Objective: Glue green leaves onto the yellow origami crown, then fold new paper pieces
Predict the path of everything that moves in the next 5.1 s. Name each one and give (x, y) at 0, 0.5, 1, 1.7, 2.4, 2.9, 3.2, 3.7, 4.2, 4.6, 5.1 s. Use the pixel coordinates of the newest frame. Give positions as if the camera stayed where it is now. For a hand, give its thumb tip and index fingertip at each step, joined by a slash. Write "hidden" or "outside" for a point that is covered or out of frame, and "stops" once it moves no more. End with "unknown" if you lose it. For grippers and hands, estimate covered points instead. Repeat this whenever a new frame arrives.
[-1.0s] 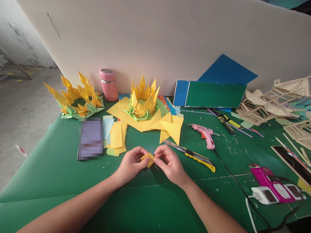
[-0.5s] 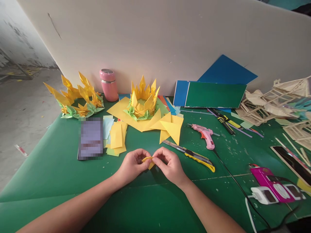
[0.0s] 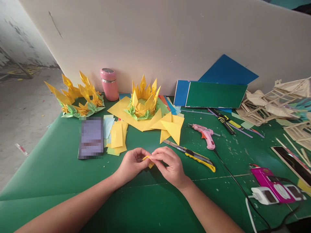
small folded yellow paper piece: (150, 161) (152, 161) (154, 163) (154, 167) (154, 168) (153, 168) (153, 165) (153, 158) (153, 159) (153, 159) (150, 155)
left hand: (155, 160)/(149, 159) (155, 158)/(152, 157) (156, 159)/(150, 159) (151, 160)/(150, 165) (149, 160)/(149, 166) (152, 167)/(149, 168) (153, 162)/(149, 166) (156, 160)/(148, 158) (155, 159)/(153, 159) (154, 159)/(152, 156) (151, 153)/(146, 154)
right hand: (154, 158)/(150, 161) (157, 158)/(151, 160) (155, 157)/(153, 160) (155, 162)/(152, 163) (155, 163)/(152, 164) (154, 161)/(155, 165) (156, 159)/(156, 162) (154, 157)/(155, 157) (151, 160)/(157, 157) (153, 158)/(155, 156) (154, 153)/(155, 155)

